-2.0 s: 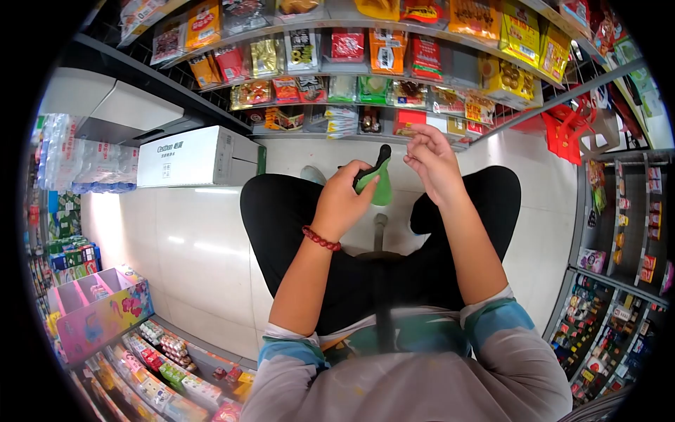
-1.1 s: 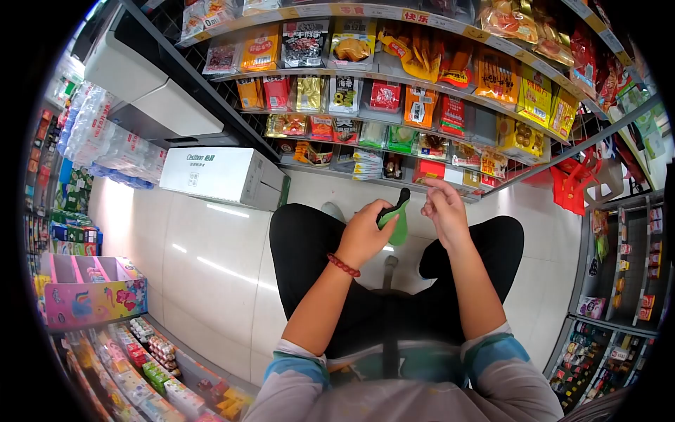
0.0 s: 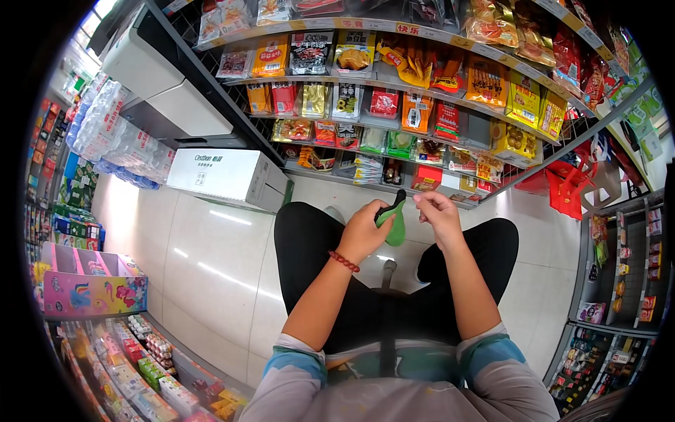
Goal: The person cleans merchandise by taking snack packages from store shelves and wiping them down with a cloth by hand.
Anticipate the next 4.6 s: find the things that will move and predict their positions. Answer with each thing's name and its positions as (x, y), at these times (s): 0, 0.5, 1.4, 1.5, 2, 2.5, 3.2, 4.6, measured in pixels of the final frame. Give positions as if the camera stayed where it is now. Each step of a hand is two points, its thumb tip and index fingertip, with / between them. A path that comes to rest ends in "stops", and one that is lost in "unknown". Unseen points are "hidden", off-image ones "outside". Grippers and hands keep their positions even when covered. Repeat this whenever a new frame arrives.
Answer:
green and black cloth: (394, 220) (395, 222) (392, 212) (392, 213) (390, 218) (386, 205) (420, 206) (410, 259)
yellow and white snack packet: (313, 100) (313, 100) (313, 100) (313, 100) (313, 100) (304, 107) (288, 119) (391, 224)
left hand: (393, 218)/(387, 211) (395, 218)/(389, 212) (400, 226)/(396, 214) (403, 230)/(400, 216) (319, 106)/(315, 114) (323, 91)/(319, 84) (278, 117)/(284, 124) (392, 219)/(398, 220)
right hand: (419, 199)/(418, 199) (422, 202)/(420, 201) (400, 204)/(392, 214) (401, 206)/(391, 214) (396, 208)/(390, 216) (390, 196)/(386, 207) (428, 192)/(415, 193) (399, 227)/(387, 225)

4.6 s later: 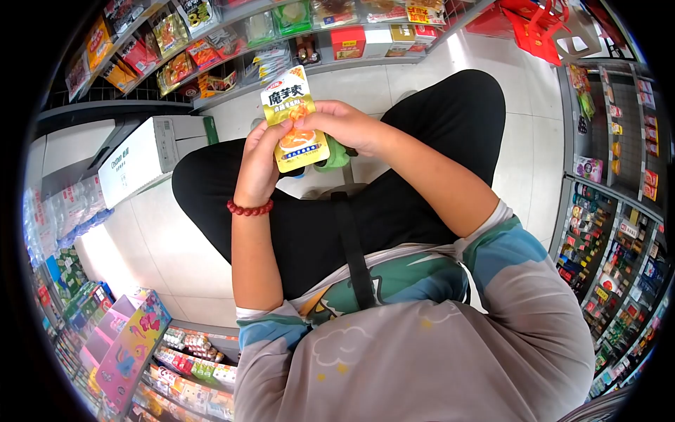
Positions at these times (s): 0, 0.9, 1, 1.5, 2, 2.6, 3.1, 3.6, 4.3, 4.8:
green and black cloth: (333, 155) (335, 154) (334, 154) (333, 144) (333, 141) (332, 138) (331, 134) (331, 128) (331, 129) (316, 140)
yellow and white snack packet: (293, 119) (289, 133) (288, 134) (298, 139) (300, 139) (300, 138) (297, 133) (295, 118) (294, 111) (275, 122)
left hand: (281, 116)/(294, 112) (266, 112)/(274, 101) (266, 110)/(273, 100) (279, 113)/(288, 103) (273, 111)/(285, 103) (275, 108)/(286, 102) (282, 107)/(297, 106) (273, 108)/(286, 103) (279, 108)/(285, 98) (266, 108)/(281, 101)
right hand: (296, 121)/(284, 124) (289, 130)/(286, 136) (287, 130)/(284, 136) (293, 113)/(285, 113) (292, 111)/(285, 111) (292, 110)/(288, 112) (295, 103)/(288, 106) (297, 96)/(290, 98) (298, 99)/(290, 97) (288, 112)/(276, 101)

